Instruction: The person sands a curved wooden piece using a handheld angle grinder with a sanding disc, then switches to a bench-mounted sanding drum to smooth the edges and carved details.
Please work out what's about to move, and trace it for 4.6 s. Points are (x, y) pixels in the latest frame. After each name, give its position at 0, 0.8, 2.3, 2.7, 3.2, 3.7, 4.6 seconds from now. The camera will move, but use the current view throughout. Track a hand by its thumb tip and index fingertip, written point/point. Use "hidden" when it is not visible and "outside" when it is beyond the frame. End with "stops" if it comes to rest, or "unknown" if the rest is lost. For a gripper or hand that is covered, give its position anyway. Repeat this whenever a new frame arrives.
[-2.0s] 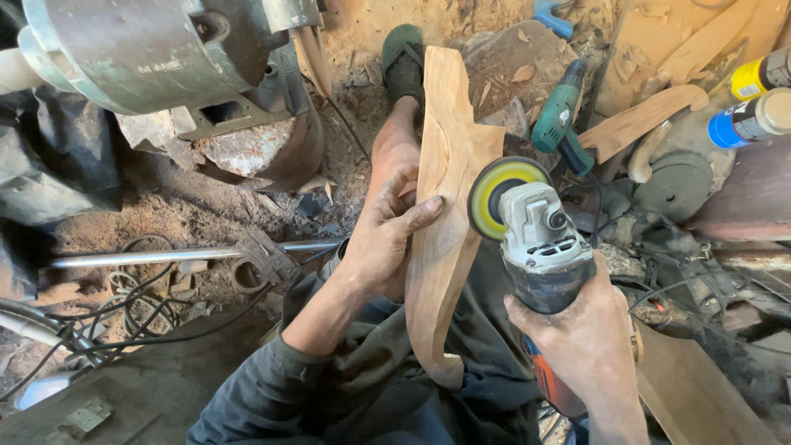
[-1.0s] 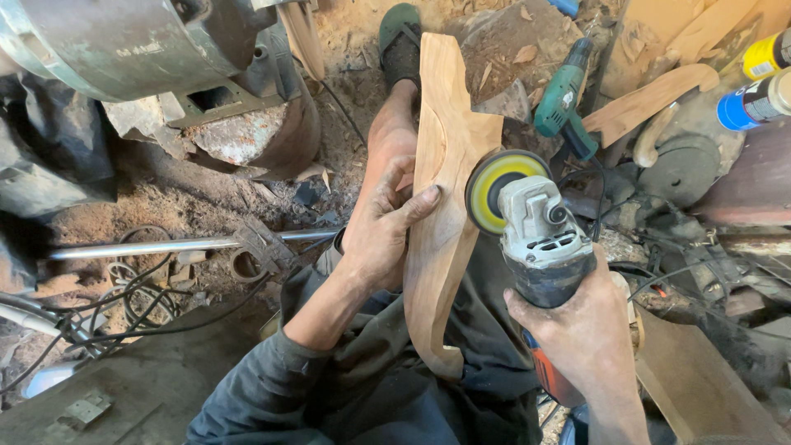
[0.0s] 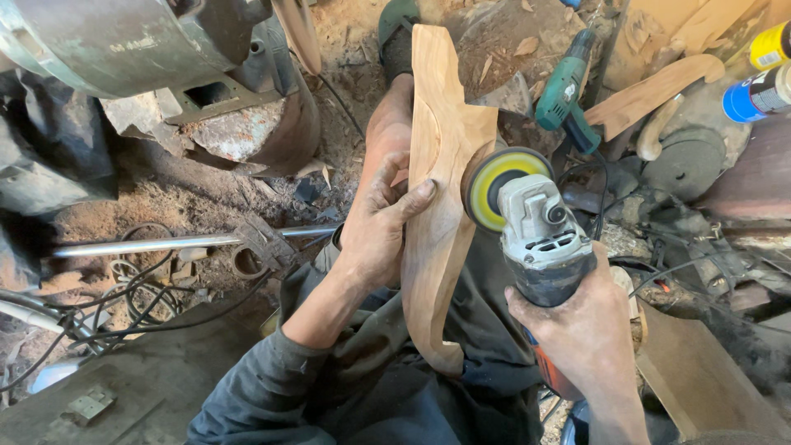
left hand: (429, 184)/(429, 156) (435, 190)/(435, 165) (436, 191)/(436, 164) (440, 193)/(438, 166) (443, 195)/(440, 167) (447, 194)/(446, 166) (444, 197)/(438, 165)

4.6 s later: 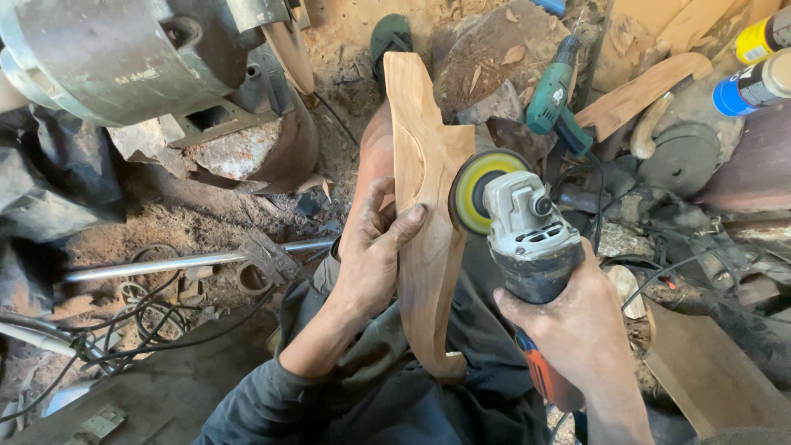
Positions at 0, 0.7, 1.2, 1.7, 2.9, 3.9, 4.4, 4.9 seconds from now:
curved carved wooden piece: (430, 221) (426, 226) (432, 235) (438, 236) (438, 237) (443, 248) (474, 216) (449, 223)
angle grinder with yellow sanding disc: (535, 260) (562, 255) (550, 260) (548, 254) (556, 259) (662, 260) (741, 284) (674, 275)
left hand: (420, 211)/(414, 179) (409, 217)/(410, 182) (428, 208)/(438, 182) (434, 208)/(443, 180) (433, 208)/(448, 181) (437, 204)/(442, 193) (418, 201)/(426, 200) (416, 306)/(425, 299)
right hand: (501, 295)/(536, 255) (519, 293)/(543, 255) (517, 301)/(560, 255) (519, 295)/(567, 245) (526, 300)/(575, 249) (606, 299)/(648, 252) (670, 323)/(678, 310) (620, 318)/(638, 297)

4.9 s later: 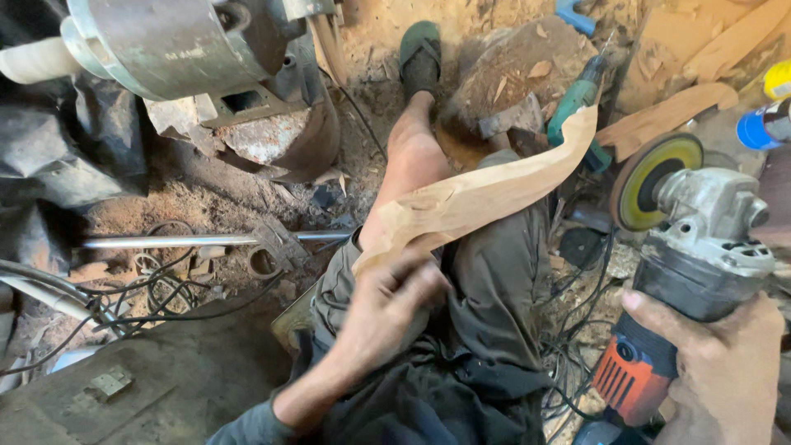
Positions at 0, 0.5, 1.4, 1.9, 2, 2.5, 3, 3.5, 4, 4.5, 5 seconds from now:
curved carved wooden piece: (476, 198) (483, 188) (467, 128) (462, 105) (462, 104) (465, 102) (466, 118) (542, 161) (512, 179) stops
angle grinder with yellow sanding disc: (695, 267) (567, 269) (577, 263) (536, 258) (537, 258) (535, 260) (581, 267) (623, 292) (550, 289) (534, 291) (522, 290)
left hand: (435, 274)/(442, 271) (416, 250)/(392, 207) (439, 236)/(429, 182) (444, 219)/(431, 174) (443, 218)/(430, 171) (440, 219)/(427, 174) (466, 224)/(468, 203) (468, 186)/(486, 181) (458, 181)/(473, 177) (456, 178)/(464, 167) (458, 184)/(466, 172)
right hand: (635, 304)/(655, 286) (535, 307)/(561, 265) (541, 299)/(575, 259) (507, 295)/(545, 255) (508, 292)/(547, 254) (506, 294)/(548, 253) (543, 299)/(576, 259) (578, 325)/(607, 287) (524, 330)/(553, 284) (510, 328)/(542, 282) (502, 328)/(531, 278)

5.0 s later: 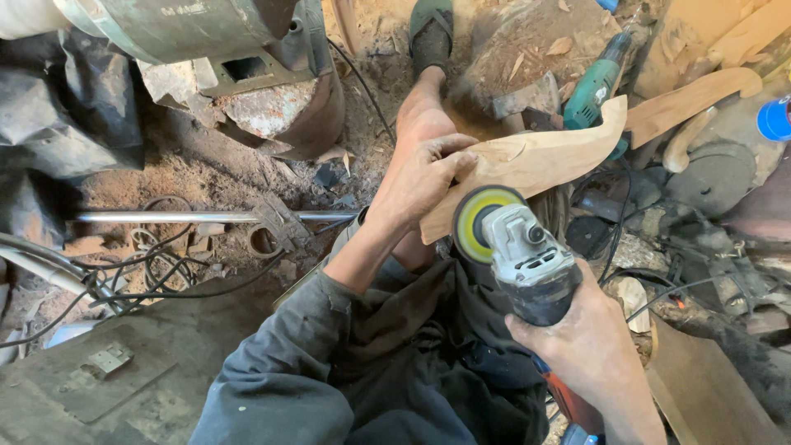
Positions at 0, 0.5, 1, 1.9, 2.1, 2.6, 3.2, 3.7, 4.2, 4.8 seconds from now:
angle grinder with yellow sanding disc: (534, 281) (531, 281) (541, 275) (545, 267) (534, 272) (527, 275) (615, 263) (534, 275) stops
left hand: (470, 161)/(479, 148) (470, 160)/(479, 145) (471, 163)/(481, 155) (465, 153)/(478, 152) (465, 154)/(480, 155) (461, 156)/(481, 154) (454, 151)/(472, 155) (459, 150)/(475, 151) (459, 154)/(473, 154) (463, 155)/(477, 152)
right hand: (511, 320)/(543, 268) (512, 323)/(548, 257) (516, 313)/(555, 264) (516, 303)/(559, 258) (510, 312)/(550, 263) (504, 317)/(539, 251) (572, 300)/(611, 257) (512, 314)/(551, 251) (510, 309)/(550, 261) (510, 315)/(547, 261)

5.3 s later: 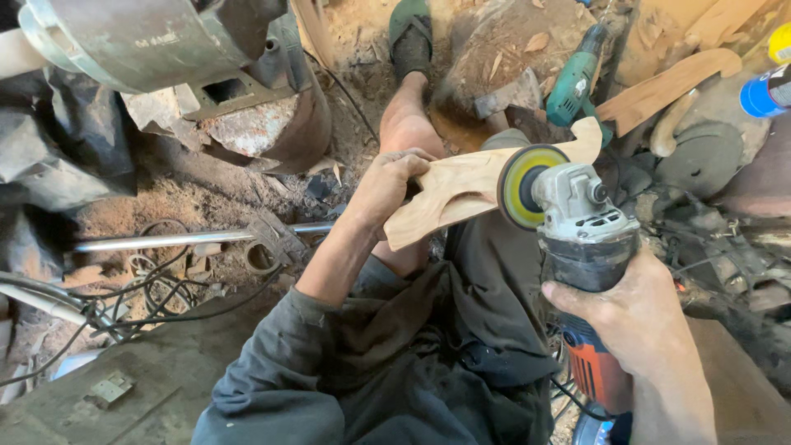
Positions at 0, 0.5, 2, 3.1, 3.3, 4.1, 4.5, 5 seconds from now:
curved carved wooden piece: (488, 180) (483, 172) (509, 180) (513, 181) (512, 184) (508, 185) (509, 182) (513, 178)
angle grinder with yellow sanding disc: (586, 247) (610, 243) (629, 267) (575, 268) (581, 265) (580, 259) (571, 257) (563, 254)
left hand: (426, 165)/(443, 169) (414, 163)/(430, 165) (432, 186)/(450, 176) (436, 193)/(445, 172) stops
right hand: (551, 293)/(574, 248) (567, 285)/(594, 239) (589, 302)/(610, 269) (549, 310)/(569, 268) (554, 308)/(572, 265) (553, 300)/(575, 268) (544, 301)/(560, 260) (540, 299)/(558, 250)

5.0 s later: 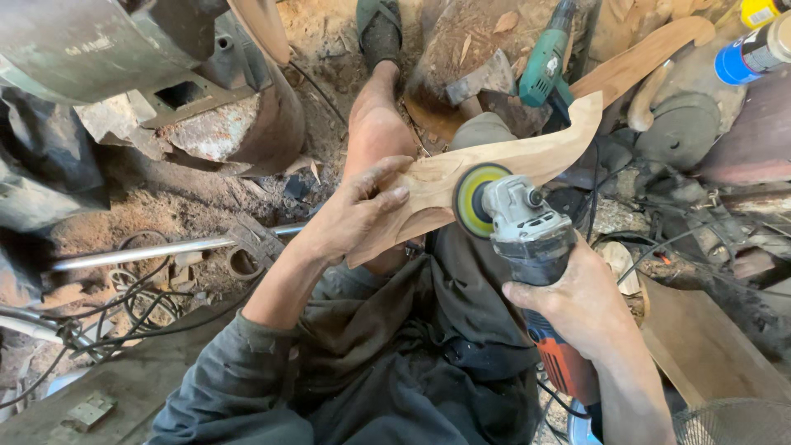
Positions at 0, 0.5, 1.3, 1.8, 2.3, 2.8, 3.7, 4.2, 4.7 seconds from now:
curved carved wooden piece: (477, 173) (472, 180) (476, 180) (484, 181) (475, 192) (451, 191) (436, 180) stops
angle grinder with yellow sanding disc: (530, 246) (603, 251) (596, 243) (554, 258) (622, 249) (529, 254) (489, 258) (484, 262) (490, 269)
left hand: (402, 192)/(412, 167) (399, 183)/(413, 171) (399, 189)/(411, 171) (406, 194)/(418, 172) (403, 230)/(403, 191) (393, 261)/(397, 204) (383, 265)/(396, 194) (383, 261)/(399, 187) (388, 257)/(406, 184)
right hand: (510, 292)/(526, 243) (565, 291)/(585, 253) (564, 281)/(593, 233) (533, 304)/(552, 250) (584, 285)/(606, 252) (504, 297)/(514, 254) (468, 305)/(489, 254) (465, 307)/(483, 253) (469, 314)/(488, 259)

